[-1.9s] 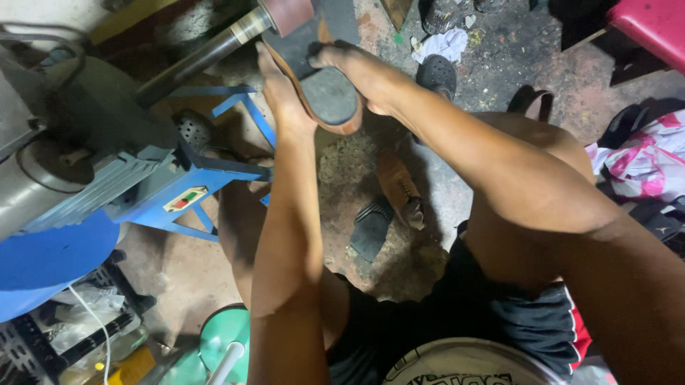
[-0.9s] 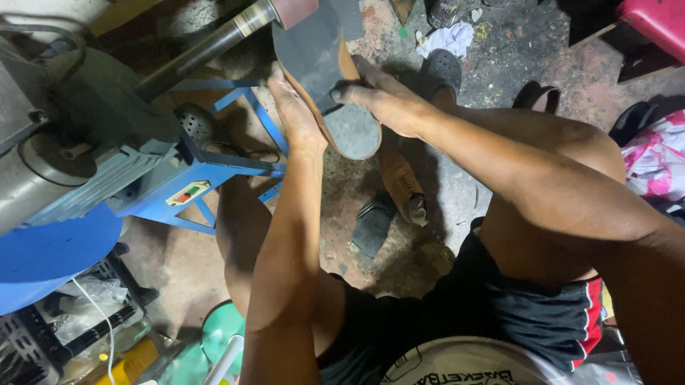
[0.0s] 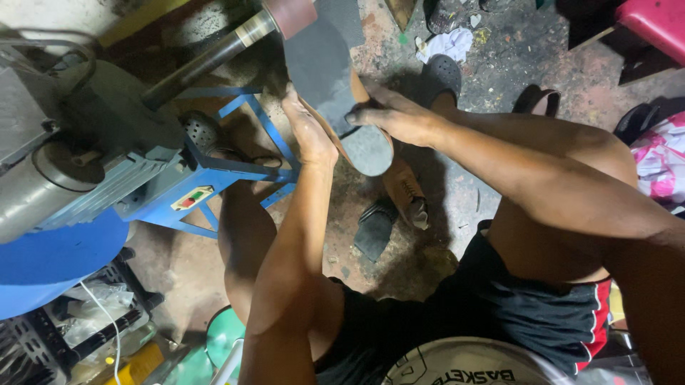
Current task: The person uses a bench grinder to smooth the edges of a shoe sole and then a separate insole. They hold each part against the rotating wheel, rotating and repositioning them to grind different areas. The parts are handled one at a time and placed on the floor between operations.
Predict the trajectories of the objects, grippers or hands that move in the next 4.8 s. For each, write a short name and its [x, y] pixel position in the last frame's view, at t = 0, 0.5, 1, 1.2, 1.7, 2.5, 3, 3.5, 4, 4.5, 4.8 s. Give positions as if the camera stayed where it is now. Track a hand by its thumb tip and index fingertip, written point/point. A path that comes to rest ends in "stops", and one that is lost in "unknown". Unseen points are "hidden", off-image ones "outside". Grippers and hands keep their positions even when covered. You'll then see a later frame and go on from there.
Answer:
brown leather shoe with dark sole: [333, 91] [320, 89] [319, 109] [314, 106] [310, 87] [311, 64] [308, 62] [314, 74] [363, 138] [389, 206] [389, 239]
left hand: [285, 89]/[307, 67] [273, 88]/[292, 67] [278, 108]/[296, 98] [273, 106]/[292, 92] [257, 85]/[278, 63] [241, 45]/[269, 24] [240, 43]/[269, 19] [252, 63]/[282, 37] [317, 139]/[346, 119] [320, 212]/[360, 174] [314, 243]/[362, 196]
right hand: [349, 119]/[345, 79] [340, 115]/[329, 87] [345, 140]/[343, 102] [338, 133]/[341, 94] [330, 103]/[357, 115] [309, 45]/[306, 46] [308, 44]/[303, 44] [329, 73]/[327, 68] [383, 188]/[375, 130] [416, 280]/[408, 191] [423, 321]/[403, 228]

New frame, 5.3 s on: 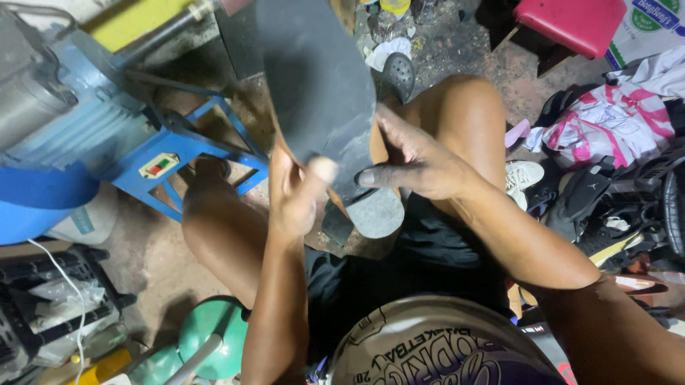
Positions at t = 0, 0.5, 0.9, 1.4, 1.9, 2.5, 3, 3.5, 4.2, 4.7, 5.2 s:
brown leather shoe with dark sole: [326, 115] [322, 121] [321, 133] [301, 77] [291, 39] [283, 29] [289, 31] [282, 20] [278, 26] [305, 91] [310, 132]
left hand: [331, 162]/[313, 108] [312, 140]/[310, 116] [266, 131]/[293, 111] [251, 65]/[277, 57] [240, 26]/[258, 10] [230, 16]/[252, 2] [234, 26]/[257, 11] [229, 11]/outside [227, 22]/[248, 9] [279, 78]/[284, 75] [279, 124]/[275, 104]
right hand: [362, 188]/[341, 103] [355, 193]/[339, 118] [343, 160]/[351, 114] [310, 75]/[308, 80] [287, 26]/[288, 36] [278, 7]/[277, 18] [285, 12]/[280, 16] [280, 2]/[277, 12] [280, 10]/[288, 14] [322, 109]/[320, 82] [322, 161]/[313, 134]

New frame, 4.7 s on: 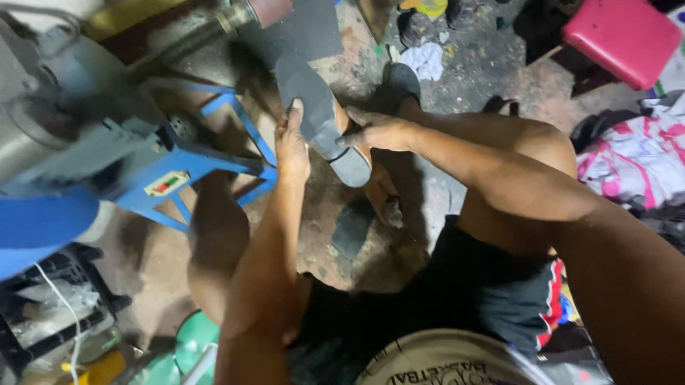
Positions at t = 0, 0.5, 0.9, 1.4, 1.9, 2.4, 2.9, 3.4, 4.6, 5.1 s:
brown leather shoe with dark sole: [322, 120] [325, 170] [307, 207] hidden hidden hidden hidden hidden hidden hidden
flat dark gray rubber insole piece: [351, 232] [351, 232] [351, 232] [351, 232] [349, 238] [319, 164] [325, 163] [328, 168] [310, 91] [310, 70]
left hand: [295, 105]/[300, 99] [292, 162]/[289, 136] [240, 160]/[256, 162] [279, 166]/[268, 162] [277, 168]/[261, 155] [256, 147]/[245, 138] [287, 159]/[287, 163] [270, 145]/[273, 147] [270, 61]/[278, 54] [280, 46]/[278, 38]
right hand: [340, 144]/[339, 108] [337, 205]/[327, 169] [312, 224]/[312, 223] [341, 227]/[340, 208] [351, 221]/[347, 206] [324, 177]/[324, 170] [335, 198]/[326, 174] [326, 177]/[322, 164] [296, 62]/[288, 47] [301, 40]/[291, 33]

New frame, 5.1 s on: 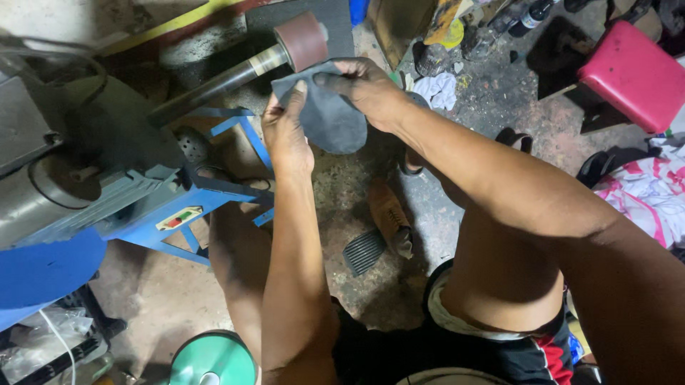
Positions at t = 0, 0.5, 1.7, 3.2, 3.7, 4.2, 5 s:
flat dark gray rubber insole piece: [324, 107] [326, 101] [330, 98] [331, 94] [321, 95] [323, 96] [323, 104]
left hand: [300, 87]/[297, 79] [298, 79]/[297, 71] [298, 80]/[300, 75] [300, 76]/[300, 73] [285, 80]/[286, 78] [288, 79]/[291, 79] [304, 92]/[305, 87]
right hand: [320, 84]/[311, 76] [317, 73]/[311, 69] [325, 72]/[319, 68] [331, 66]/[327, 66] [316, 66]/[313, 70] [321, 67]/[321, 75] [327, 92]/[317, 63]

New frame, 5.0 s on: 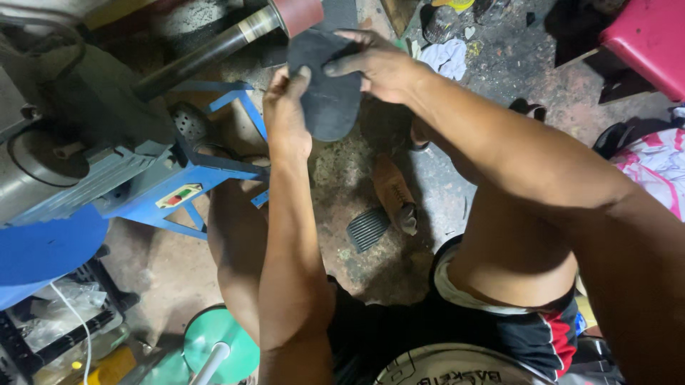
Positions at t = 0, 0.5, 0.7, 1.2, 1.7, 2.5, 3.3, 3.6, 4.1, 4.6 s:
flat dark gray rubber insole piece: [324, 84] [311, 79] [317, 83] [313, 83] [320, 90] [323, 88] [333, 87] [326, 79] [349, 80] [332, 104]
left hand: [304, 72]/[305, 66] [286, 62]/[285, 45] [294, 67]/[292, 47] [292, 66]/[292, 48] [301, 73]/[295, 51] [302, 70]/[300, 54] [303, 71]/[293, 46] [305, 76]/[297, 60] [335, 87]/[328, 75] [263, 66]/[269, 66]
right hand: [328, 72]/[317, 40] [311, 65]/[305, 44] [318, 69]/[309, 50] [314, 66]/[301, 56] [326, 80]/[315, 56] [322, 65]/[311, 57] [329, 71]/[319, 47] [329, 87]/[320, 68] [350, 84]/[334, 67] [332, 86]/[323, 62]

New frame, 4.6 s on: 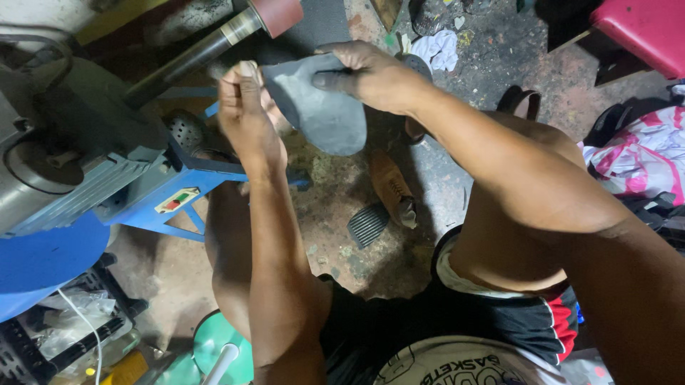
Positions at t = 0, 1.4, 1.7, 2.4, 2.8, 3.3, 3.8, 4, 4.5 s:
flat dark gray rubber insole piece: [319, 103] [279, 78] [283, 76] [291, 73] [319, 80] [334, 92] [327, 83] [315, 78] [314, 91]
left hand: [247, 69]/[253, 69] [253, 65]/[254, 46] [256, 63]/[257, 48] [263, 56]/[264, 43] [287, 70]/[275, 51] [309, 73]/[306, 69] [281, 61]/[283, 61] [311, 87]/[301, 72] [308, 101]/[304, 91]
right hand: [316, 85]/[307, 61] [276, 51]/[272, 43] [283, 52]/[274, 41] [285, 43]/[278, 30] [315, 64]/[304, 48] [330, 88]/[317, 75] [331, 83]/[321, 68] [325, 84]/[314, 70] [331, 90]/[309, 81]

